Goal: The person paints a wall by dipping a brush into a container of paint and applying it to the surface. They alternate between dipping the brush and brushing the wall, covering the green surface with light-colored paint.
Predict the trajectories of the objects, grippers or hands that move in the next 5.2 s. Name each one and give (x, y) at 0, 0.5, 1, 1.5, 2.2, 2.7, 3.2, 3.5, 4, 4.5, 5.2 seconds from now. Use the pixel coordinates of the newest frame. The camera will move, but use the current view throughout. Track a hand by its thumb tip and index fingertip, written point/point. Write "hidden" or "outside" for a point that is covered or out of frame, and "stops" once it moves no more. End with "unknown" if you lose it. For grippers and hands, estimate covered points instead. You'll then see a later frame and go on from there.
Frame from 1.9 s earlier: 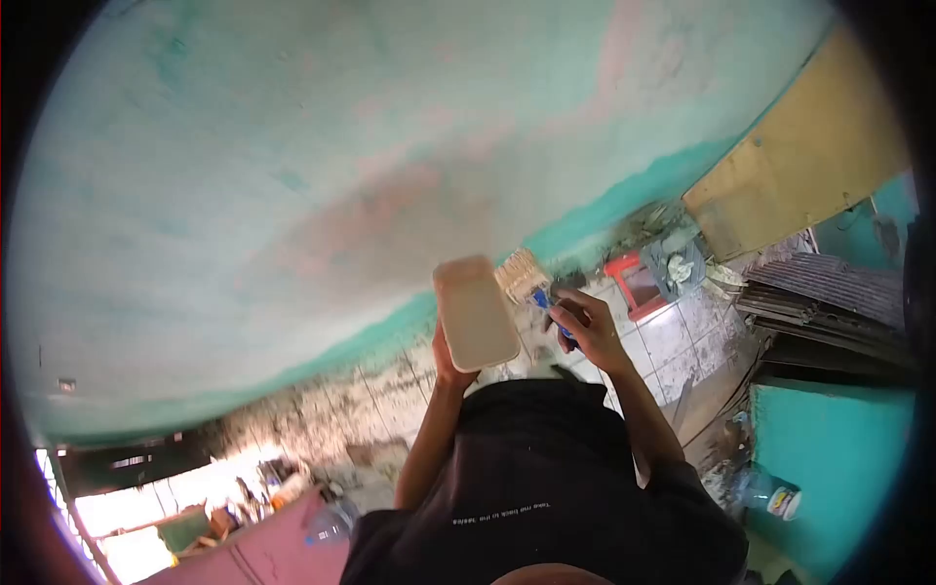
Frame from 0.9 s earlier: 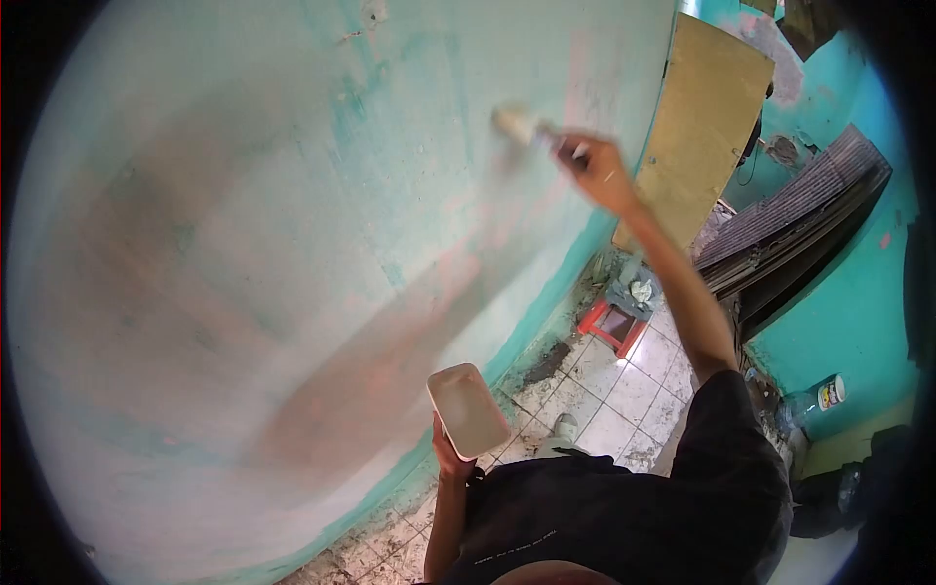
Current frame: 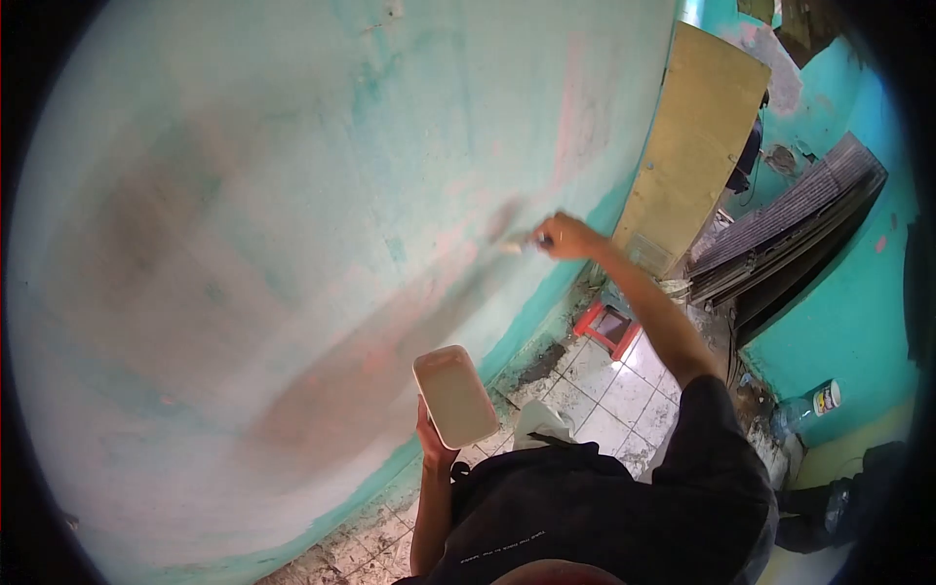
pink rectangular paint container: (455, 396) (458, 402) (465, 392) (486, 364) (569, 343) (577, 323) (534, 353) (486, 382) (461, 401) (468, 381) (471, 377)
blue-handled paintbrush: (528, 240) (512, 202) (521, 113) (524, 154) (590, 344) (613, 321) (575, 307) (512, 287) (514, 284) (529, 156) (515, 178)
left hand: (421, 397)/(445, 383) (422, 404)/(446, 386) (437, 394)/(454, 379) (462, 366)/(485, 344) (537, 336)/(560, 327) (546, 321)/(565, 307) (520, 364)/(519, 347) (472, 391)/(476, 374) (431, 401)/(457, 387) (444, 381)/(461, 368) (445, 376)/(456, 361)
right hand: (540, 241)/(532, 237) (520, 214)/(511, 196) (530, 135)/(526, 118) (538, 168)/(530, 155) (608, 344)/(599, 341) (632, 329)/(617, 305) (590, 316)/(586, 307) (517, 294)/(521, 291) (521, 292)/(525, 291) (538, 175)/(541, 175) (524, 193)/(525, 190)

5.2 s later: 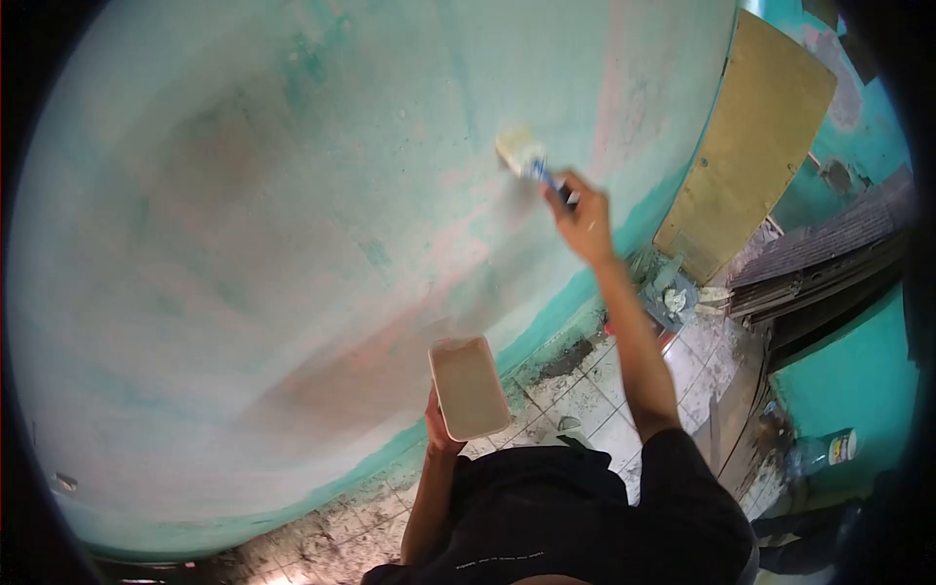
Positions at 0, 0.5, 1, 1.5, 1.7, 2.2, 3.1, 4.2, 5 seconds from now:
pink rectangular paint container: (469, 388) (454, 400) (462, 399) (453, 395) (459, 392) (453, 399) (465, 401) (451, 402) (457, 452)
blue-handled paintbrush: (537, 168) (529, 305) (551, 155) (532, 199) (528, 145) (561, 125) outside (530, 308) (518, 340)
left hand: (440, 384)/(456, 367) (430, 403)/(449, 384) (468, 410)/(459, 385) (442, 399)/(449, 381) (435, 396)/(456, 379) (424, 399)/(451, 382) (444, 403)/(454, 386) (421, 401)/(440, 387) (424, 445)/(446, 436)
right hand: (546, 188)/(548, 184) (533, 317)/(541, 315) (553, 182)/(554, 177) (546, 207)/(550, 207) (538, 170)/(535, 159) (578, 146)/(587, 136) outside (538, 317)/(530, 310) (526, 351)/(526, 351)

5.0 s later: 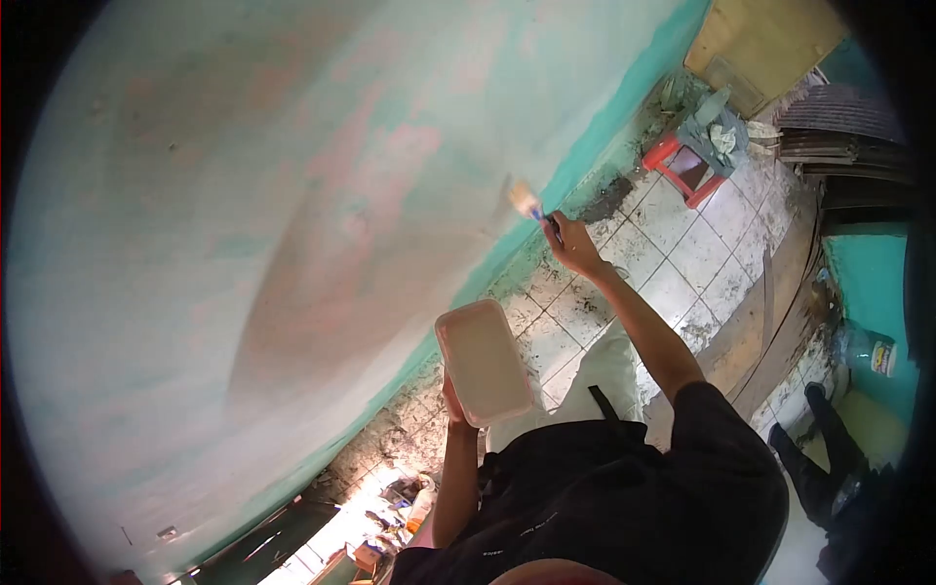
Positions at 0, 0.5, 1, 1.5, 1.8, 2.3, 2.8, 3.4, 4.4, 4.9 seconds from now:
pink rectangular paint container: (484, 363) (501, 356) (516, 347) (510, 341) (518, 278) (655, 227) (692, 296) (653, 390) (578, 355) (540, 379)
blue-handled paintbrush: (535, 212) (548, 214) (532, 192) (516, 161) (595, 171) (747, 210) (763, 332) (701, 412) (547, 188) (546, 198)
left hand: (445, 365)/(471, 343) (471, 357)/(489, 343) (481, 344)/(507, 315) (482, 342)/(514, 306) (499, 284)/(529, 236) (602, 238)/(633, 206) (640, 297)/(681, 260) (610, 402)/(630, 370) (559, 373)/(569, 337) (517, 394)/(522, 376)
right hand: (547, 226)/(547, 225) (551, 218)/(554, 221) (533, 198)/(533, 196) (525, 184)/(531, 192) (610, 189)/(605, 207) (785, 235)/(771, 196) (792, 343)/(778, 327) (722, 425)/(711, 410) (554, 196)/(555, 200) (551, 206)/(554, 211)

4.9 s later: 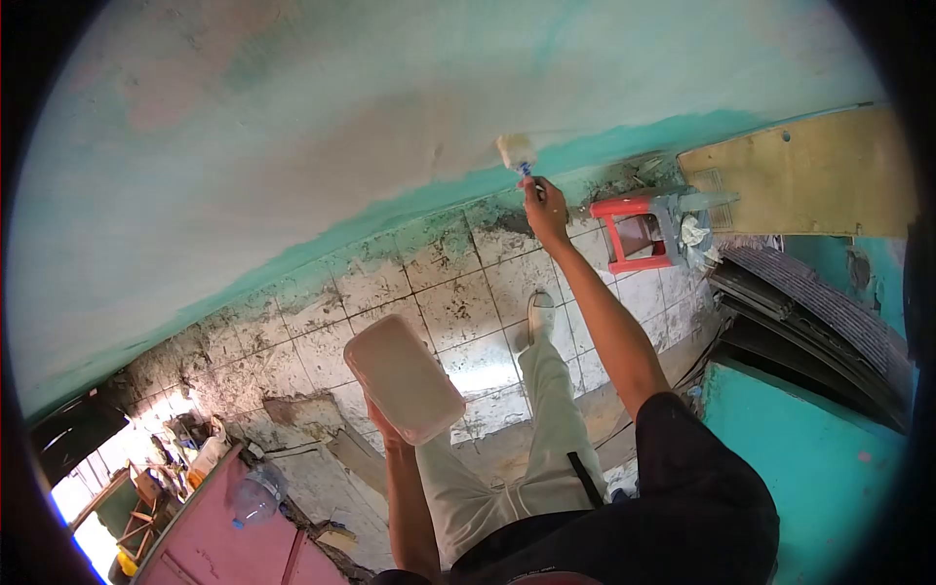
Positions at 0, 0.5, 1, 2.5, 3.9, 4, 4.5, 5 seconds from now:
pink rectangular paint container: (404, 379) (421, 366) (446, 371) (452, 369) (402, 519) (381, 487) (362, 551) (372, 537)
blue-handled paintbrush: (524, 167) (610, 93) (655, 78) (549, 158) outside outside outside outside
left hand: (367, 386)/(381, 364) (382, 368)/(400, 348) (405, 368)/(429, 347) (410, 379)/(436, 347) (394, 527)/(503, 505) (382, 507)/(470, 462) (267, 527)/(353, 503) (277, 509)/(355, 496)
right hand: (525, 178)/(521, 186) (610, 118)/(595, 122) (650, 98)/(632, 126) (546, 174)/(559, 175) outside outside outside outside

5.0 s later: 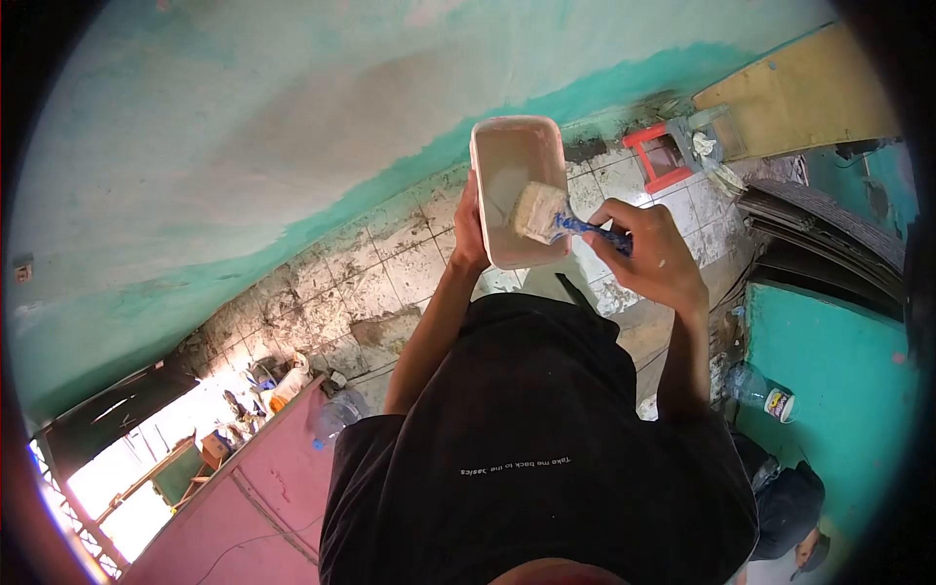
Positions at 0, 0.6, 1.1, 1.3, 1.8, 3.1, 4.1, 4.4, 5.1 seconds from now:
pink rectangular paint container: (521, 192) (606, 140) (572, 238) (547, 278) (544, 257) (534, 231) (537, 245) (537, 244) (541, 229)
blue-handled paintbrush: (566, 224) (669, 166) (622, 136) (584, 118) (594, 55) (620, 20) (566, 118) (577, 71) (564, 77)
left hand: (469, 170)/(514, 159) (569, 130)/(594, 121) (549, 245)/(561, 226) (520, 278)/(528, 267) (521, 259)/(527, 251) (508, 234)/(515, 223) (511, 252)/(517, 240) (510, 249)/(516, 238) (517, 233)/(525, 222)
right hand: (593, 236)/(602, 233) (687, 173)/(677, 194) (631, 141)/(628, 155) (589, 121)/(585, 134) (593, 63)/(585, 72) (624, 29)/(623, 43) (567, 117)/(572, 128) (582, 79)/(580, 94) (563, 87)/(562, 94)

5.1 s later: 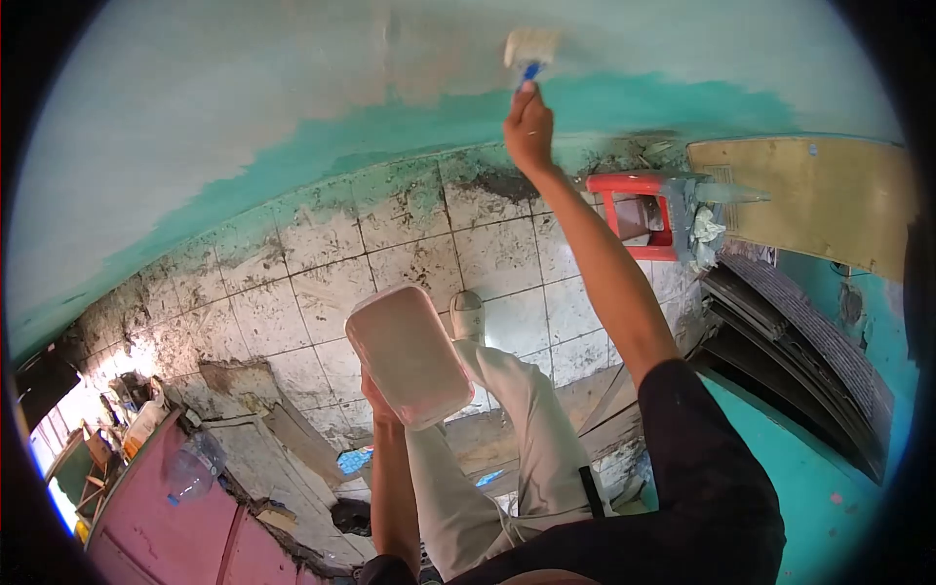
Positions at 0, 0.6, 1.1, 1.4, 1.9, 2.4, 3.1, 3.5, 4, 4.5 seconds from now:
pink rectangular paint container: (408, 355) (408, 362) (409, 356) (409, 352) (394, 375) (376, 451) (355, 447) (206, 427) hidden hidden
blue-handled paintbrush: (531, 67) (571, 70) (594, 73) (519, 128) (505, 140) hidden (512, 104) hidden hidden hidden
left hand: (365, 359)/(382, 337) (363, 368)/(380, 346) (364, 362)/(378, 339) (356, 361)/(375, 337) (346, 383)/(372, 354) (297, 475)/(352, 385) (298, 469)/(333, 401) (123, 449)/(210, 344) unknown
right hand: (522, 86)/(516, 101) (560, 86)/(552, 102) (580, 89)/(567, 101) (518, 132)/(524, 156) (508, 133)/(508, 147) unknown

